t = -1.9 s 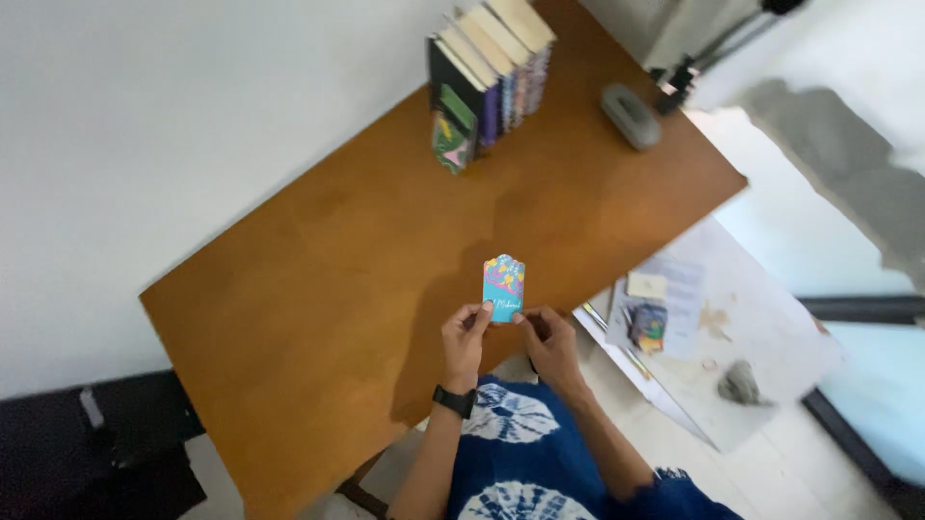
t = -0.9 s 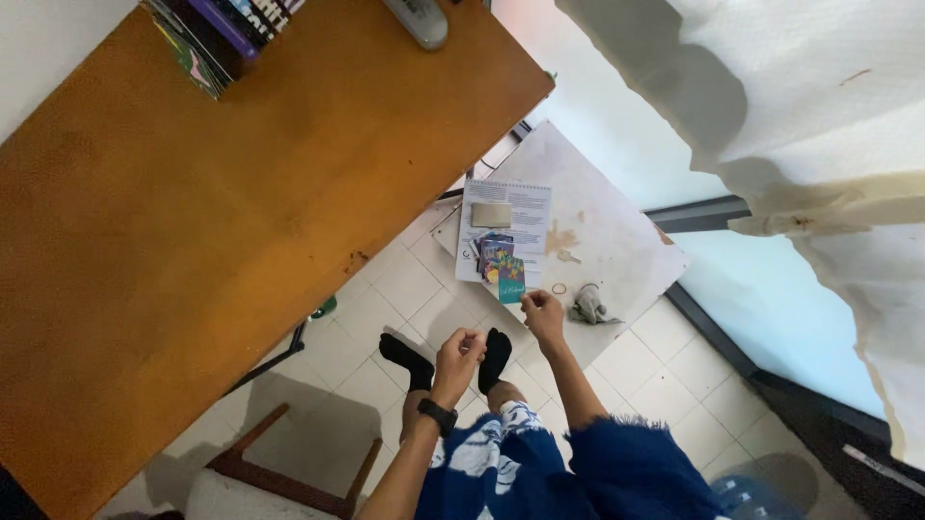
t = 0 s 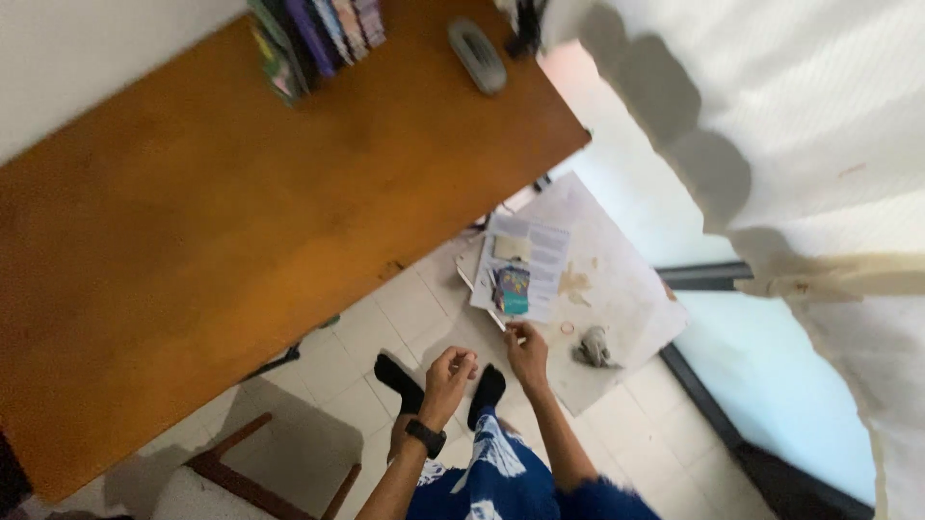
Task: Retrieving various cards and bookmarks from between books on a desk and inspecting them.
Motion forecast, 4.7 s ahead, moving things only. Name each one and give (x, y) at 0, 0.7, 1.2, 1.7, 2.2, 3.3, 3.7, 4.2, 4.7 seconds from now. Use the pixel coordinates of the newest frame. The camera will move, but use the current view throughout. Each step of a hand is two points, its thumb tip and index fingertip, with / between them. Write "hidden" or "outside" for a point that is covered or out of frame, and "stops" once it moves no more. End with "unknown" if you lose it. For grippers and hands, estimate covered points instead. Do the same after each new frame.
green card with pink and yellow shapes: (275, 69) (275, 69) (275, 69) (275, 69) (313, 94) (305, 127) (291, 215) (434, 335) (519, 307)
left hand: (471, 355)/(474, 359) (282, 362)/(297, 362) (266, 263)/(280, 264) (295, 111)/(293, 112) (296, 87)/(298, 98) (304, 153)/(310, 148) (280, 243)/(295, 241) (412, 359)/(415, 348) (468, 351)/(470, 347)
right hand: (510, 327)/(511, 322) (339, 354)/(345, 342) (305, 262)/(314, 249) (342, 152)/(343, 153) (352, 149)/(364, 152) (310, 131)/(316, 134) (317, 236)/(331, 246) (451, 373)/(449, 374) (530, 328)/(527, 333)

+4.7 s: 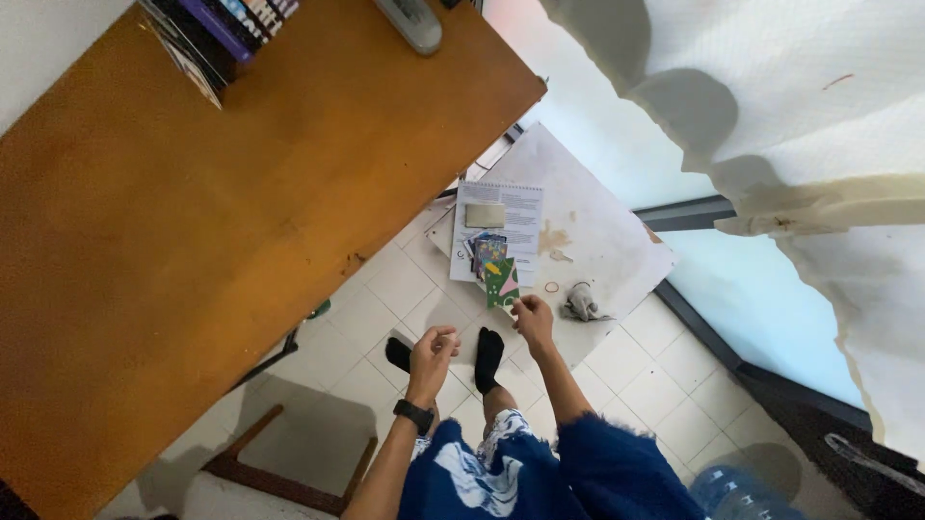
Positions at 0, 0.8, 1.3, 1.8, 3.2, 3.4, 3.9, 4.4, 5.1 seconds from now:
white fox illustration card: (198, 75) (198, 75) (198, 75) (198, 75) (237, 95) (240, 96) (246, 107) (239, 195) (412, 331)
left hand: (453, 335)/(455, 331) (455, 335)/(460, 330) (379, 408)/(386, 393) (238, 402)/(253, 384) (229, 113)/(249, 115) (232, 115)/(246, 116) (253, 138)/(252, 133) (240, 219)/(249, 220) (390, 355)/(393, 345)
right hand: (516, 301)/(513, 306) (504, 303)/(509, 297) (436, 376)/(435, 367) (276, 388)/(284, 372) (275, 128)/(285, 129) (276, 122)/(298, 116) (272, 124)/(286, 130) (259, 205)/(273, 209) (427, 355)/(427, 356)

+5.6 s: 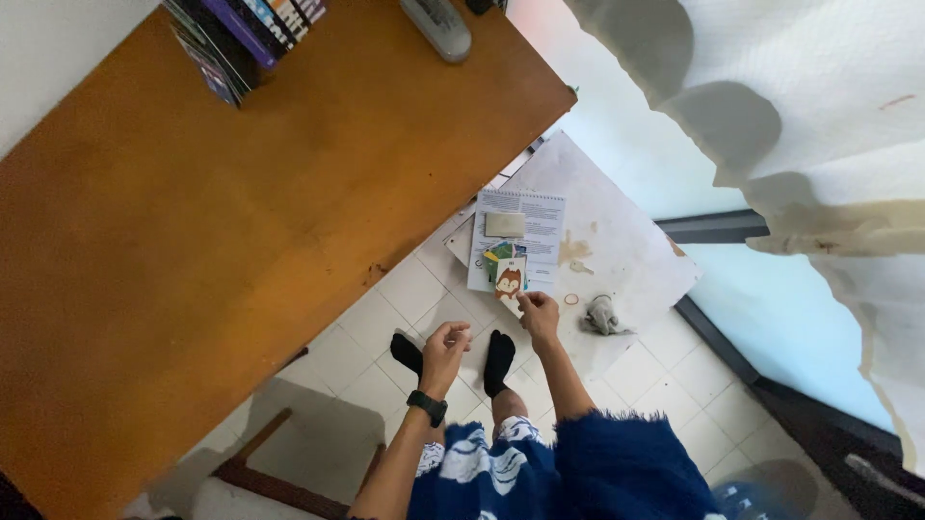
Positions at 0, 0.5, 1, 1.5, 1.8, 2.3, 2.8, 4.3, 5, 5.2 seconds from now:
dark blue cartoon card with red title: (217, 79) (217, 79) (217, 79) (217, 79) (217, 79) (217, 79) (217, 79) (265, 121) (259, 296) (317, 335)
left hand: (465, 332)/(468, 327) (477, 325)/(480, 320) (456, 348)/(461, 342) (319, 417)/(332, 400) (248, 437)/(266, 415) (220, 368)/(243, 349) (229, 170)/(242, 161) (272, 142)/(270, 133) (254, 312)/(273, 312) (313, 346)/(326, 337)
right hand: (519, 292)/(520, 299) (518, 283)/(521, 291) (506, 318)/(506, 313) (374, 413)/(372, 396) (298, 427)/(311, 412) (263, 353)/(275, 336) (279, 170)/(291, 166) (277, 127)/(291, 125) (301, 320)/(313, 319) (350, 363)/(355, 365)

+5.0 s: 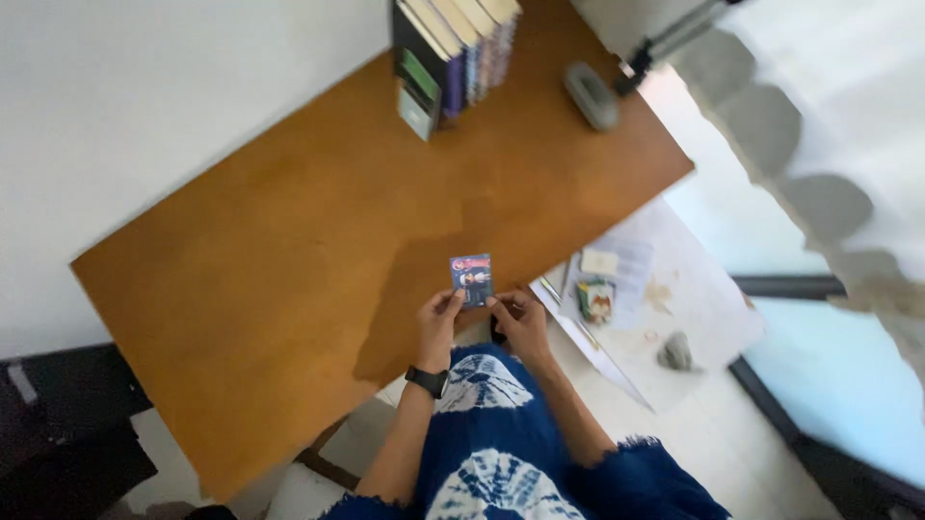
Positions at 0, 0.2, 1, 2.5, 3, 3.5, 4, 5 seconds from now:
dark blue cartoon card with red title: (471, 280) (507, 313) (601, 291) (613, 310) stops
pale blue card with barcode: (415, 114) (415, 114) (415, 114) (415, 114) (415, 114) (415, 114) (441, 118) (472, 222)
left hand: (459, 293)/(465, 295) (495, 323)/(496, 319) (588, 344)/(586, 340) (463, 379)/(466, 369) (440, 284)/(444, 273) (437, 134)/(432, 135) (436, 123)/(432, 125) (454, 235)/(453, 237)
right hand: (492, 302)/(494, 303) (529, 338)/(526, 341) (613, 303)/(612, 307) (515, 360)/(511, 353) (492, 285)/(491, 278) (480, 170)/(479, 167) (457, 146)/(464, 146) (480, 217)/(494, 224)

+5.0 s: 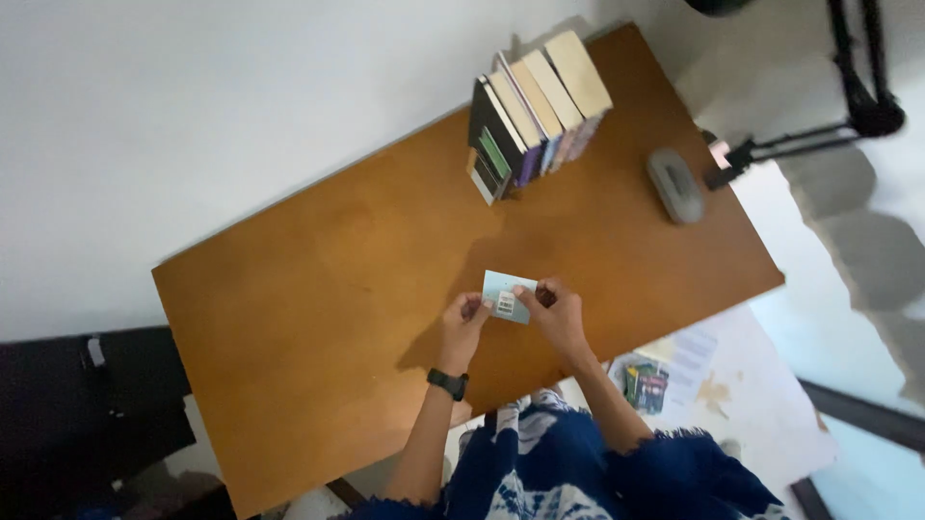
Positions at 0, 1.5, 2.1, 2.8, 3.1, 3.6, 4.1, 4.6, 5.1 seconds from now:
pale blue card with barcode: (509, 296) (635, 378) (627, 358) (643, 394) stops
black and white card with tan stripe: (481, 178) (481, 178) (481, 178) (481, 178) (481, 178) (481, 178) (481, 178) (481, 178) (516, 189)
left hand: (489, 302)/(488, 302) (608, 438)/(604, 429) (604, 434)/(603, 427) (554, 484)/(557, 470) (492, 474)/(498, 461) (462, 404)/(470, 388) (494, 226)/(488, 213) (498, 184)/(495, 178) (504, 187)/(498, 175)
right hand: (519, 292)/(533, 300) (646, 393)/(643, 395) (641, 375)/(637, 376) (602, 479)/(600, 468) (543, 481)/(547, 471) (518, 420)/(523, 407) (531, 263)/(532, 256) (519, 207)/(534, 205) (526, 203)/(530, 200)

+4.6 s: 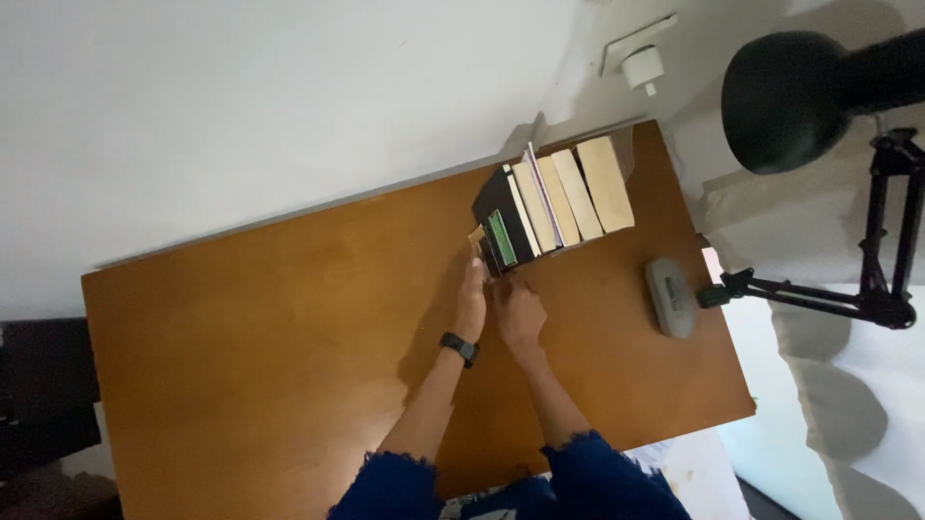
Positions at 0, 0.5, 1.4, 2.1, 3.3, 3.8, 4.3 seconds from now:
black and white card with tan stripe: (484, 251) (494, 275) (444, 501) outside (578, 490) stops
left hand: (475, 265)/(475, 247) (481, 273)/(479, 251) (419, 489)/(418, 491) outside outside outside outside
right hand: (494, 285)/(511, 283) (502, 288)/(507, 283) outside outside (583, 481)/(585, 471) outside outside

